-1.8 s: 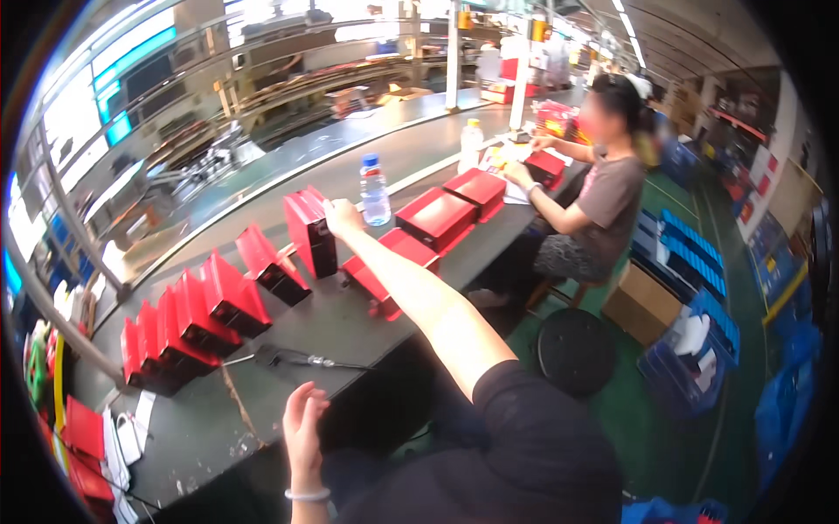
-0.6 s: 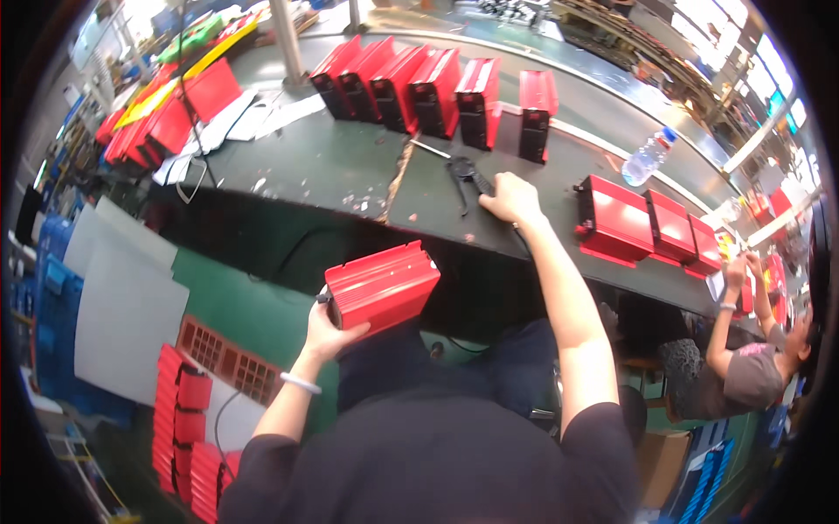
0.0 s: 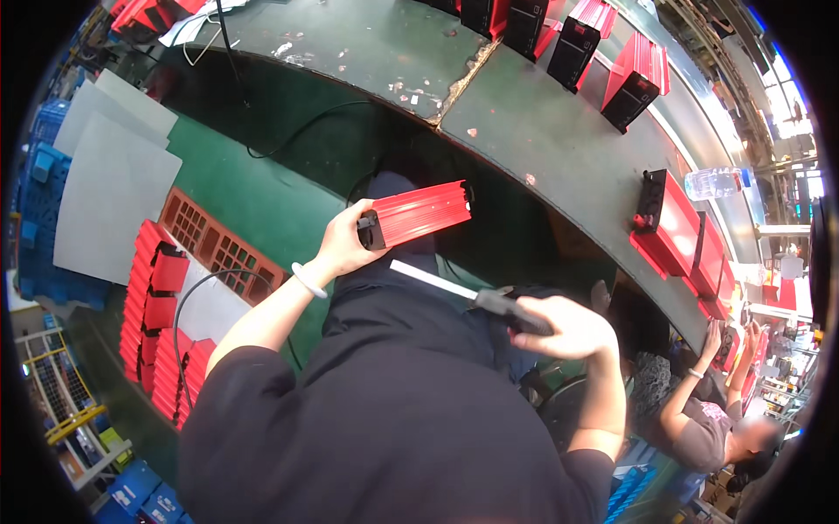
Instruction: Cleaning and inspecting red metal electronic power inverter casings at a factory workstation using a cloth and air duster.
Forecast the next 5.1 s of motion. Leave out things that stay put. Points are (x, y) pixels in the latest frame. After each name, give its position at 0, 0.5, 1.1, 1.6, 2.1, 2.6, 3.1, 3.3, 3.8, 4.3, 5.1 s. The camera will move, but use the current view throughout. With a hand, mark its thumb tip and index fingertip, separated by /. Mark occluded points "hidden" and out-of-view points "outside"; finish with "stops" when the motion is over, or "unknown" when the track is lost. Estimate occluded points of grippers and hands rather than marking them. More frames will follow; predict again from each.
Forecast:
red metal power inverter: (414, 215) (419, 221) (420, 219) (402, 199) (324, 166) (321, 189) (318, 197) (323, 197) (327, 192) (330, 202) (398, 216)
black air duster gun: (496, 304) (521, 266) (488, 278) (526, 297) (560, 339) (458, 225) (418, 238) (417, 252) (422, 275) (553, 280) (551, 107)
left hand: (391, 242)/(384, 208) (396, 243)/(388, 205) (396, 244)/(389, 206) (384, 234)/(370, 196) (296, 169)/(306, 167) (289, 188)/(302, 196) (285, 194)/(299, 199) (291, 193)/(307, 198) (296, 184)/(311, 192) (297, 205)/(311, 193) (351, 236)/(369, 186)
right hand: (519, 342)/(517, 321) (542, 315)/(552, 302) (520, 318)/(528, 299) (542, 332)/(541, 318) (575, 365)/(572, 355) (479, 261)/(482, 256) (447, 268)/(444, 261) (456, 271)/(456, 265) (464, 287)/(462, 280) (559, 299)/(566, 286) (548, 117)/(569, 107)

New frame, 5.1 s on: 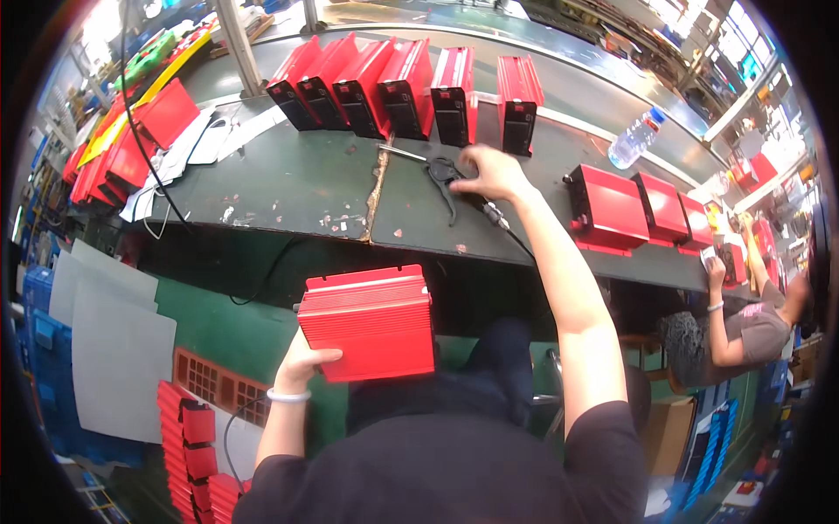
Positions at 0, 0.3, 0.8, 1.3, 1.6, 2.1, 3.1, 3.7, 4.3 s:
red metal power inverter: (368, 325) (400, 318) (466, 343) (454, 337) (457, 336) (471, 350) (465, 351) (455, 360) (394, 231)
dark grey cleaning cloth: hidden (530, 236) (551, 310) (530, 315) (518, 318) (498, 323) (502, 316) (437, 291) (516, 291)
left hand: (337, 355)/(337, 309) (372, 354)/(367, 303) (439, 368)/(440, 328) (437, 360)/(438, 322) (429, 350)/(433, 312) (452, 372)/(445, 331) (446, 376)/(436, 340) (447, 374)/(434, 336) (335, 242)/(371, 236)
right hand: (453, 183)/(468, 162) (538, 241)/(534, 206) (549, 321)/(556, 312) (485, 329)/(484, 334) (496, 325)/(498, 325) (502, 339)/(503, 337) (516, 327)/(516, 329) (466, 293)/(463, 296) (529, 288)/(537, 289)

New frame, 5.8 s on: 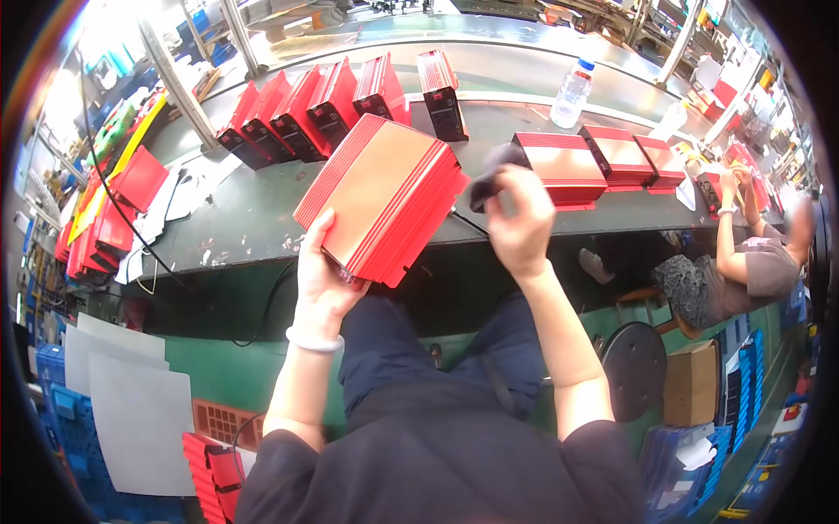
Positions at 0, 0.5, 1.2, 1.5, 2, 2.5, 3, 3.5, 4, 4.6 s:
red metal power inverter: (380, 199) (373, 170) (382, 182) (377, 183) (392, 188) (391, 190) (378, 173) (377, 204) (398, 201) (407, 205)
dark grey cleaning cloth: (493, 177) (398, 256) (483, 135) (439, 151) (493, 218) (480, 148) (373, 288) (488, 262) (517, 251) (539, 246)
left hand: (331, 210)/(360, 201) (327, 181)/(357, 174) (322, 197)/(366, 192) (328, 194)/(371, 191) (329, 199)/(372, 198) (338, 201)/(378, 198) (319, 194)/(358, 188) (314, 225)/(355, 217) (336, 218)/(376, 215) (341, 216)/(383, 218)
right hand: (492, 190)/(492, 176) (414, 275)/(410, 273) (500, 136)/(512, 123) (465, 179)/(457, 165) (515, 178)/(516, 169) (480, 174)/(479, 155) (394, 319)/(380, 305) (490, 232)/(475, 221) (533, 203)/(519, 197) (531, 208)/(538, 202)

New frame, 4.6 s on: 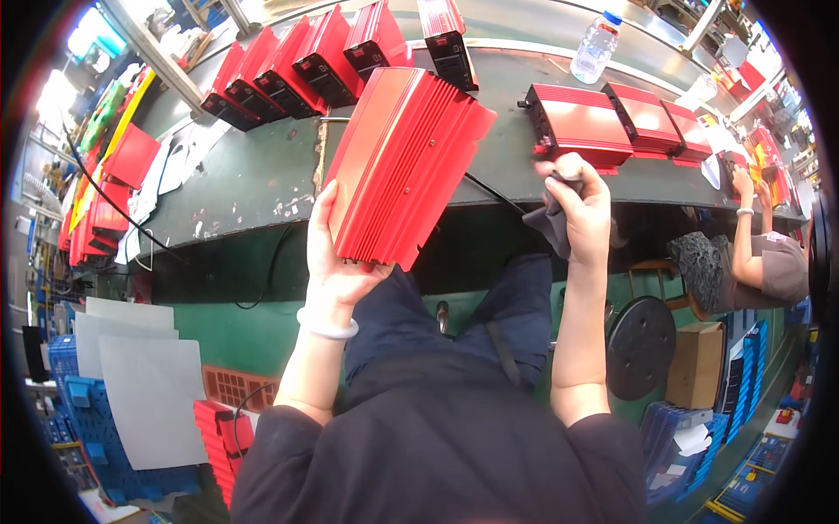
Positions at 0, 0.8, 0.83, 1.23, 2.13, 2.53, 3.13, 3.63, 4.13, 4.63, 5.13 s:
red metal power inverter: (404, 168) (247, 245) (245, 248) (228, 304) (251, 334) (261, 331) (265, 335) (269, 331) (267, 321) (291, 283) (333, 278)
black air duster gun: (334, 119) (416, 132) (412, 139) (334, 326) (315, 324) (323, 328) (328, 312) (334, 310) (367, 328) (409, 116) (402, 135)
dark grey cleaning cloth: (554, 217) (461, 189) (458, 211) hidden hidden hidden hidden hidden hidden hidden hidden
left hand: (329, 185)/(377, 183) (214, 282)/(240, 256) (212, 288)/(237, 263) (207, 337)/(224, 319) (230, 360)/(245, 347) (237, 353)/(253, 344) (240, 354)/(257, 343) (244, 350)/(261, 340) (244, 345)/(257, 334) (257, 321)/(275, 297) (291, 306)/(313, 281)
right hand: (547, 174)/(555, 168) (431, 158)/(430, 143) (438, 170)/(427, 154) (385, 334)/(380, 316) (346, 330)/(344, 314) (358, 343)/(354, 328) (357, 332)/(356, 317) (363, 330)/(364, 317) (398, 342)/(395, 328) (411, 133)/(428, 137) (406, 157)/(414, 166)

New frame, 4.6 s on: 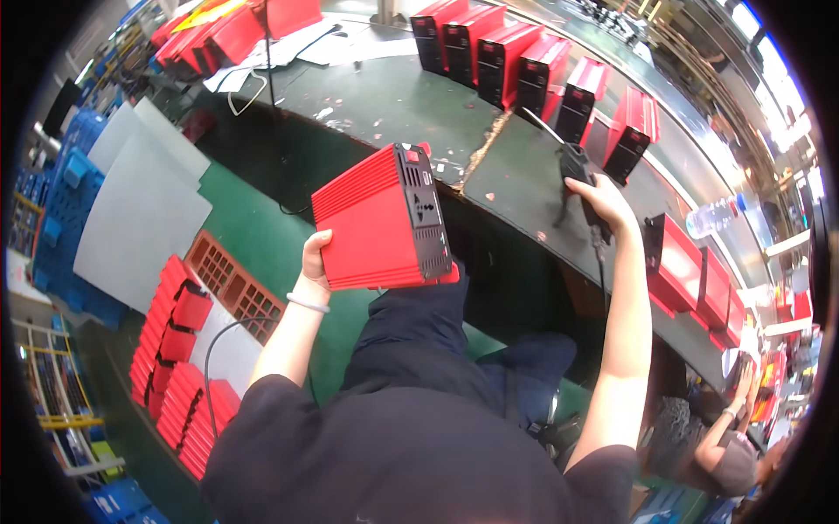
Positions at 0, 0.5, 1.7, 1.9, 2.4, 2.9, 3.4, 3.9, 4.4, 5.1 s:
red metal power inverter: (381, 220) (420, 243) (431, 275) (440, 267) (502, 300) (534, 321) (518, 354) (515, 339) (524, 329) (557, 232)
left hand: (325, 230)/(355, 221) (366, 239)/(399, 232) (384, 246)/(425, 247) (401, 242)/(435, 249) (466, 244)/(479, 265) (517, 269)/(528, 294) (506, 327)/(528, 322) (512, 316)/(525, 314) (513, 321)/(509, 312) (521, 206)/(525, 196)
right hand: (567, 180)/(571, 191) (560, 196)/(556, 206) (512, 332)/(503, 302) (521, 322)/(504, 299) (540, 326)/(525, 313) (538, 334)/(510, 315) (517, 339)/(508, 330) (552, 349)/(529, 324) (548, 345)/(526, 329) (628, 314)/(616, 311)

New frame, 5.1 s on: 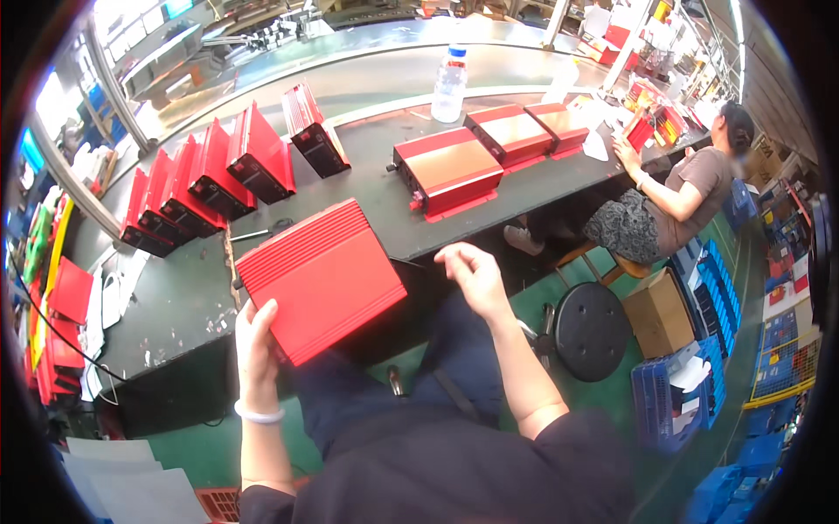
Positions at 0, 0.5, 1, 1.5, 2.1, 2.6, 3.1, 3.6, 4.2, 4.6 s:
red metal power inverter: (321, 280) (298, 252) (319, 218) (320, 227) (296, 250) (300, 257) (299, 277) (307, 274) (330, 267) (393, 229)
red metal power inverter: (447, 172) (447, 172) (443, 179) (440, 197) (435, 207) (434, 212) (447, 126) (432, 129) (438, 125) (438, 125)
left hand: (273, 304)/(278, 284) (246, 287)/(252, 259) (254, 246)/(278, 226) (256, 249)/(281, 232) (236, 279)/(258, 257) (235, 290)/(256, 268) (235, 301)/(256, 282) (240, 296)/(264, 275) (265, 290)/(288, 274) (336, 249)/(342, 206)
right hand: (447, 255)/(438, 262) (477, 162)/(477, 155) (486, 172)/(496, 179) (479, 212)/(489, 222) (482, 226)/(479, 244) (479, 215)/(471, 231) (449, 158)/(468, 152) (437, 171)/(466, 154) (461, 206)/(462, 189) (437, 269)/(439, 215)

